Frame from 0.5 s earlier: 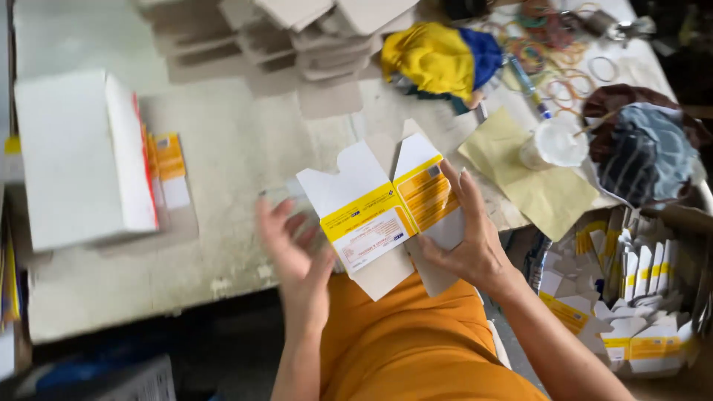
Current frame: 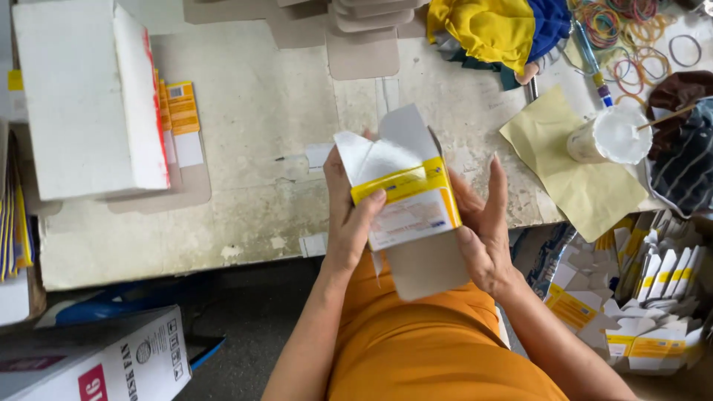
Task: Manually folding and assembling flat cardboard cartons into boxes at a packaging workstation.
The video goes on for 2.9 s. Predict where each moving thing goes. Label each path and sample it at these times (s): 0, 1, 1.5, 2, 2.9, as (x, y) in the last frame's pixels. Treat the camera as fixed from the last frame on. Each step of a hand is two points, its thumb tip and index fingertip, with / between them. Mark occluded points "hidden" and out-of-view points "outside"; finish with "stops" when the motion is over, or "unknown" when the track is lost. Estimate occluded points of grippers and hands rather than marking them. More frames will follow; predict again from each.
yellow and white cardboard carton: (403, 204) (401, 219) (406, 213) (397, 206) (395, 207)
left hand: (375, 198)/(357, 146) (368, 219)/(335, 167) (388, 227)/(358, 185) (391, 225)/(349, 184) (381, 224)/(350, 207)
right hand: (455, 228)/(494, 163) (436, 198)/(472, 129) (661, 146)/(618, 131) (462, 151)/(433, 147) (413, 188)/(397, 156)

